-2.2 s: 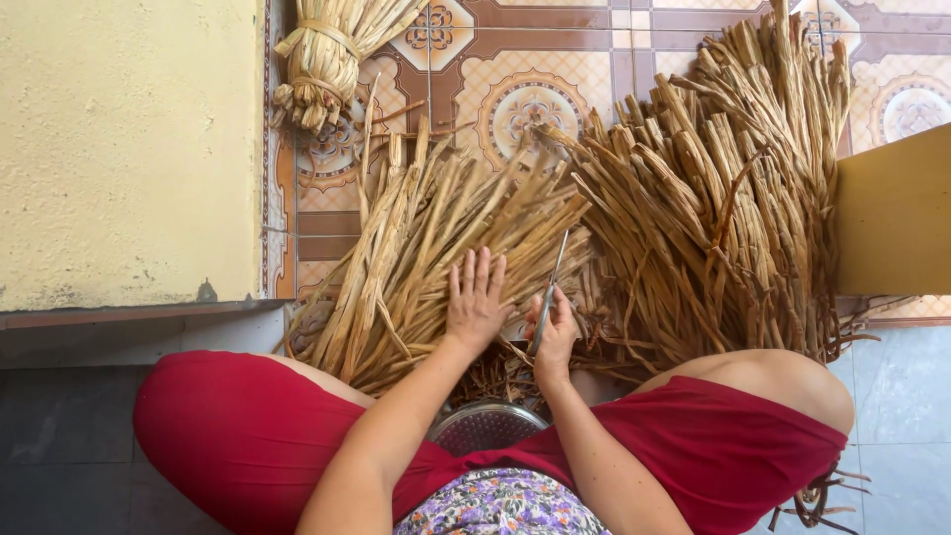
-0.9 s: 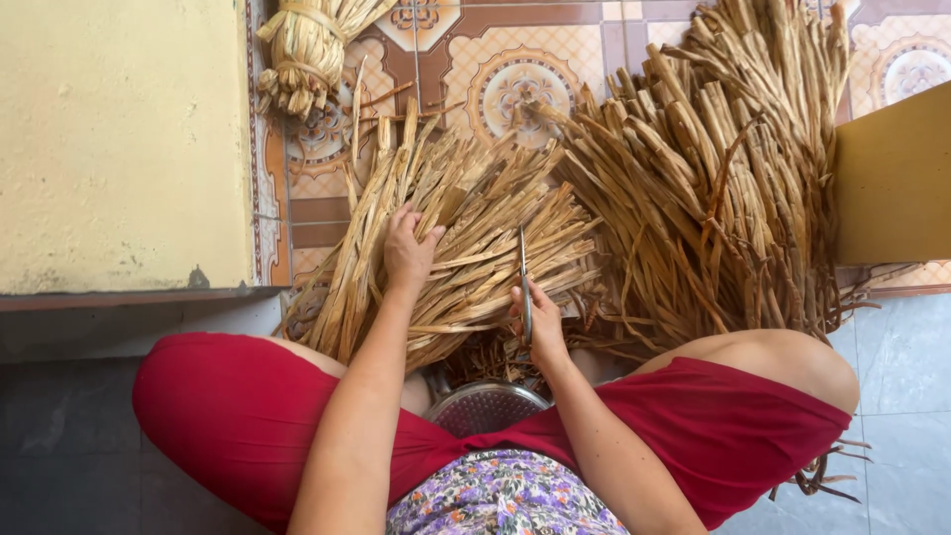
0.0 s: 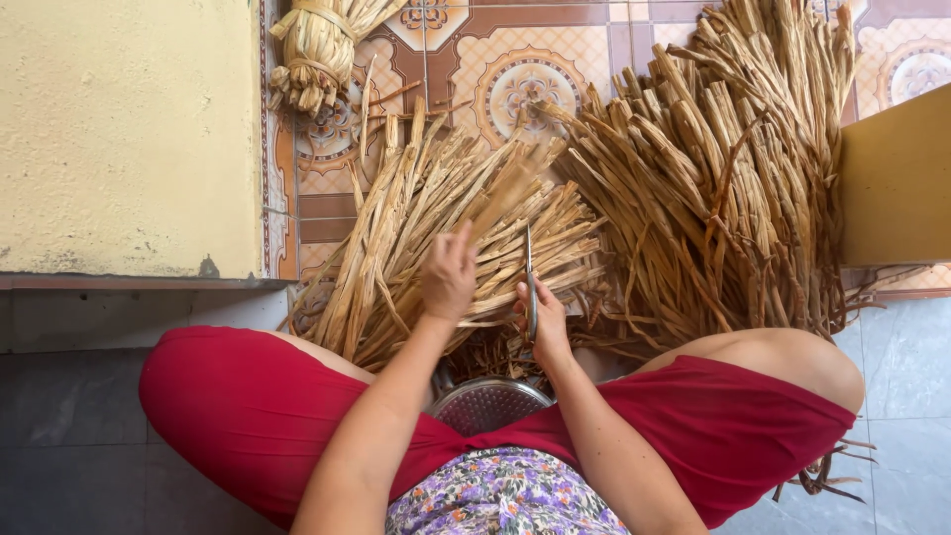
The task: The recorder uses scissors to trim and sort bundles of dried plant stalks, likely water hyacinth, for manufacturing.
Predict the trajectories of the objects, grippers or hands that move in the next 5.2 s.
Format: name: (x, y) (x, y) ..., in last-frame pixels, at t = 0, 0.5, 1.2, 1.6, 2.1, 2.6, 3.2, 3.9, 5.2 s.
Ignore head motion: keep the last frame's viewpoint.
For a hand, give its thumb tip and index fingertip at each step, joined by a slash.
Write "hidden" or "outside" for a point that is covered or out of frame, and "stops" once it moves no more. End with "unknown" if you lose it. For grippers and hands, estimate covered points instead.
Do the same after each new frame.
metal scissors: (530, 285) (536, 288) (521, 292) (522, 293) (525, 292) (523, 290) (552, 292) (573, 309) (528, 270)
single dried stalk: hidden hidden hidden hidden hidden hidden (523, 199) (523, 252) hidden
left hand: (474, 243)/(468, 223) (459, 248)/(453, 247) (471, 220)/(470, 224) (494, 200)/(494, 202) (490, 216)/(485, 217) (480, 178)/(465, 161) (489, 212)/(486, 214) (509, 251)/(506, 245) (474, 200)/(469, 196)
right hand: (521, 286)/(519, 277) (526, 290)/(526, 276) (512, 294)/(512, 285) (515, 293)/(513, 293) (519, 293)/(513, 286) (518, 295)/(514, 290) (543, 294)/(539, 287) (562, 307)/(556, 308) (516, 270)/(528, 255)

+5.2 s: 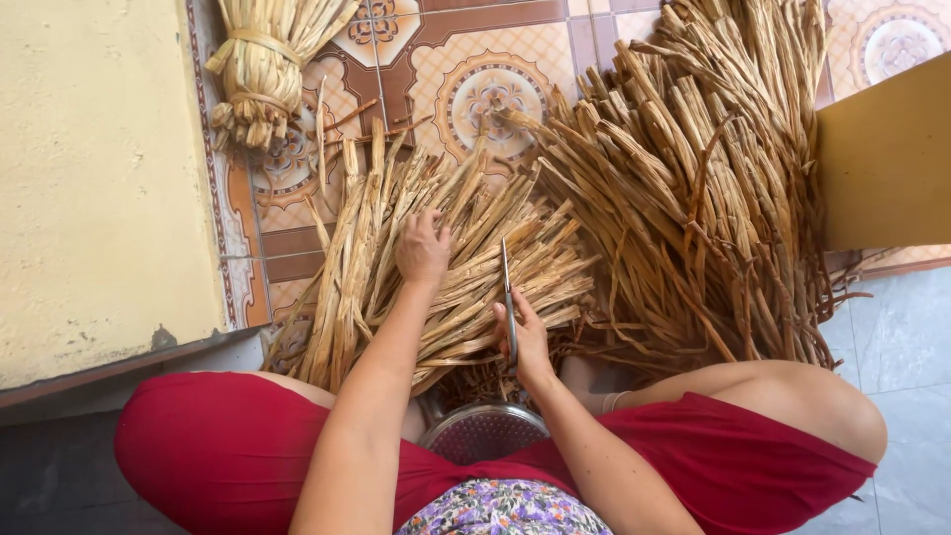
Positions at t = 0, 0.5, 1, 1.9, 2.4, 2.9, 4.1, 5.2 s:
metal scissors: (508, 303) (507, 300) (541, 339) (544, 336) (503, 300) (502, 299) (508, 307) (568, 396)
left hand: (447, 228)/(442, 224) (501, 227)/(494, 214) (502, 238)/(502, 234) (495, 282)/(455, 246) (440, 267)/(447, 258) (438, 258)/(432, 252) (430, 258)/(432, 258) (465, 306)/(465, 304)
right hand: (495, 307)/(508, 285) (497, 303)/(506, 285) (525, 317)/(532, 302) (525, 333)/(533, 311) (488, 305)/(503, 275) (490, 306)/(504, 276) (496, 309)/(509, 282) (553, 399)/(551, 388)

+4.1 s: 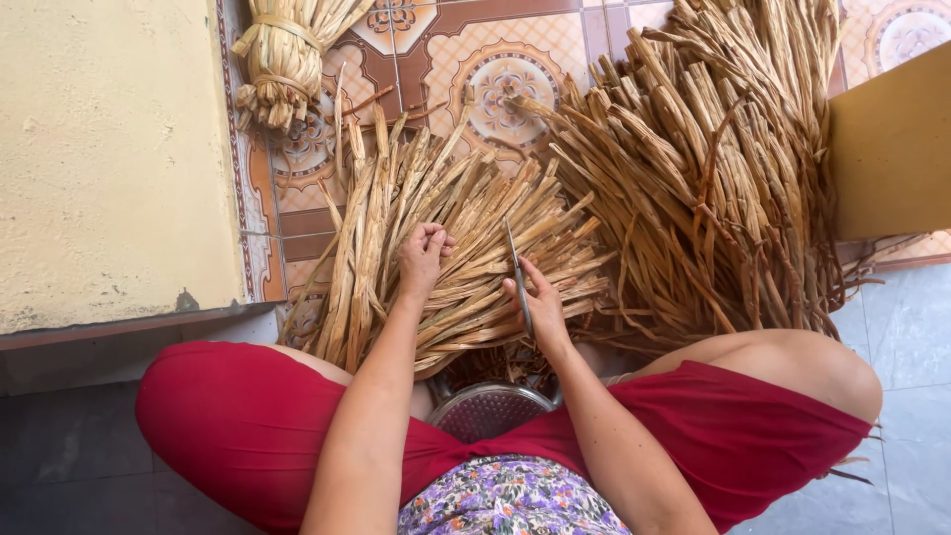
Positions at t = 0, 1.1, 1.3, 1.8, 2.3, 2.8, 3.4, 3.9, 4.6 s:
metal scissors: (519, 279) (576, 364) (553, 328) (503, 267) (503, 260) (503, 262) (528, 304) (555, 362) (503, 264)
single dried stalk: hidden hidden hidden hidden hidden hidden (488, 253) (495, 303) hidden
left hand: (442, 232)/(444, 232) (476, 277)/(476, 276) (480, 254)/(464, 228) (431, 228)/(432, 223) (427, 214)/(413, 200) (420, 207)/(423, 208) (458, 260)/(463, 259) (477, 299)/(478, 301) (455, 216)/(434, 198)
right hand: (506, 281)/(519, 256) (561, 366)/(559, 357) (535, 334)/(541, 311) (490, 273)/(506, 244) (492, 270)/(505, 239) (491, 270)/(505, 240) (509, 305)/(521, 290) (539, 359)/(534, 354) (487, 269)/(498, 248)

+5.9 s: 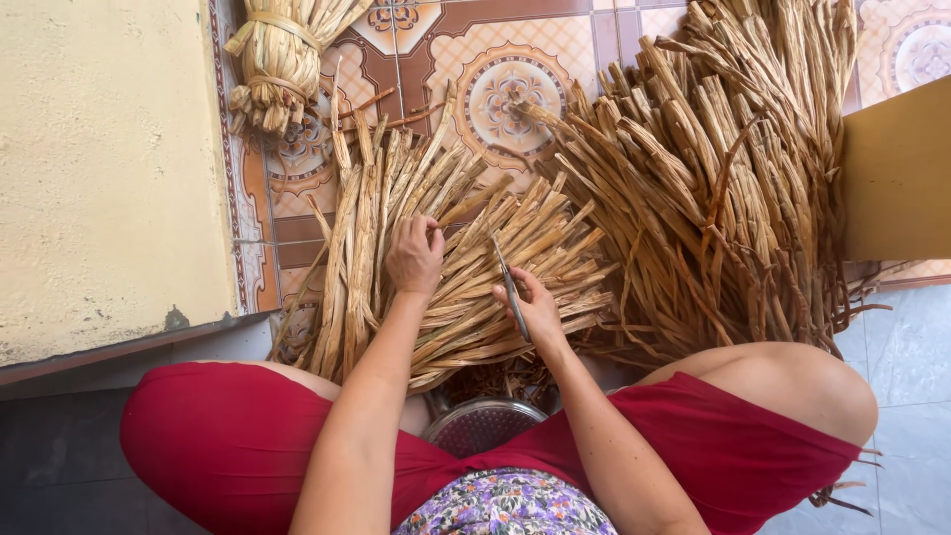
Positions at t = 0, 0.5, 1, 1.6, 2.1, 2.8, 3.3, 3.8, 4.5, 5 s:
metal scissors: (510, 288) (540, 291) (567, 296) (504, 301) (503, 302) (505, 301) (509, 297) (508, 298) (486, 307) (500, 314)
small loose pile of dried stalks: (440, 265) (439, 268) (439, 268) (430, 281) (436, 280) (430, 291) (436, 280) (437, 278) (432, 285) (448, 285)
left hand: (433, 228)/(430, 230) (442, 253)/(439, 255) (452, 258)/(450, 260) (388, 231)/(340, 206) (330, 250)/(319, 250) (426, 240)/(419, 230) (436, 248)/(424, 237) (469, 256)/(450, 249) (404, 262)/(363, 229) (449, 287)/(427, 249)
right hand: (495, 289)/(508, 271) (522, 289)/(539, 264) (546, 300)/(551, 291) (491, 313)/(508, 278) (489, 313)/(504, 280) (493, 314)/(509, 280) (498, 308)/(509, 277) (496, 307)/(507, 278) (476, 323)/(485, 286) (488, 314)/(495, 286)

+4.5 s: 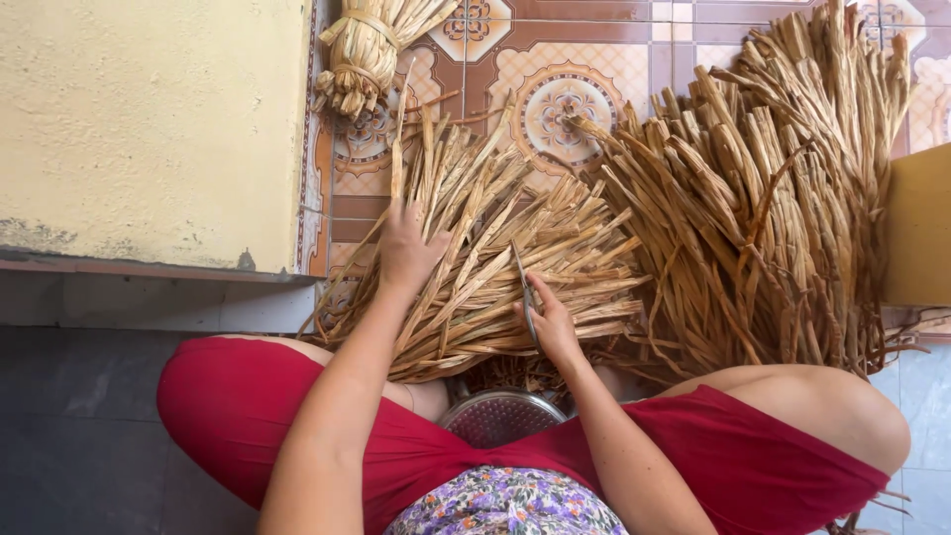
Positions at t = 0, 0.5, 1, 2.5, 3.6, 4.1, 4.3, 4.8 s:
metal scissors: (526, 293) (539, 300) (543, 292) (565, 294) (584, 324) (593, 325) (585, 322) (558, 257)
single dried stalk: hidden hidden hidden (506, 245) (532, 276) (512, 259) (520, 231) hidden
left hand: (456, 239)/(422, 203) (493, 269)/(479, 230) (491, 288)/(491, 251) (496, 273)/(491, 257) (503, 292)/(504, 280) (502, 277)/(501, 266) (507, 257)/(503, 247) (536, 292)/(525, 231)
right hand: (514, 306)/(527, 274) (529, 297)/(537, 274) (529, 296)/(546, 261) (550, 305)/(565, 280) (569, 328)/(576, 312) (573, 329)/(579, 312) (568, 328)/(574, 310) (549, 258)/(562, 218)

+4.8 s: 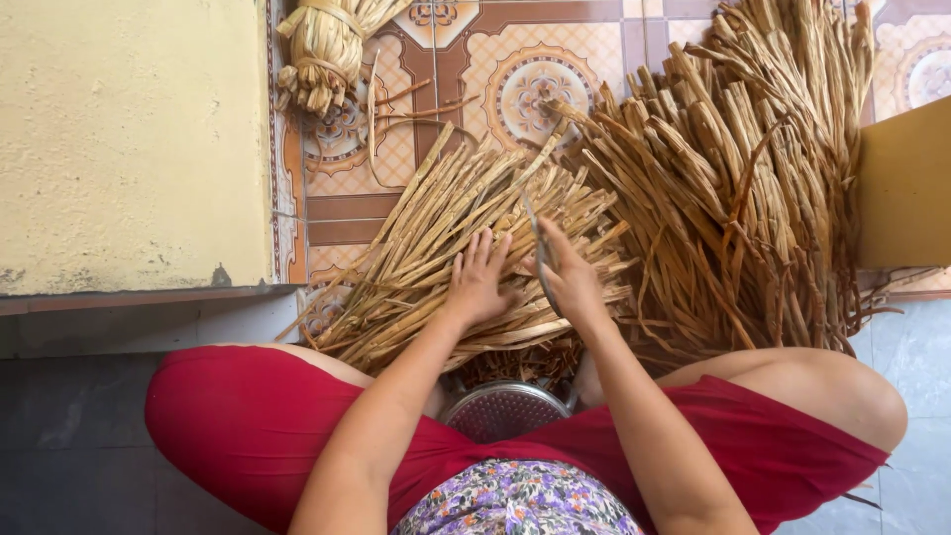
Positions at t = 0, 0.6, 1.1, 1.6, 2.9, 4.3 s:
metal scissors: (541, 259) (534, 258) (533, 261) (553, 268) (566, 256) (598, 269)
left hand: (521, 294)/(506, 232) (438, 234)/(418, 206) (423, 234)/(437, 240) (438, 238)/(446, 239) (483, 220)/(495, 224) (461, 198)/(423, 167)
right hand: (532, 260)/(542, 218) (521, 275)/(541, 239) (520, 276)/(540, 239) (536, 273)/(546, 246) (554, 283)/(548, 246) (581, 272)/(587, 256)

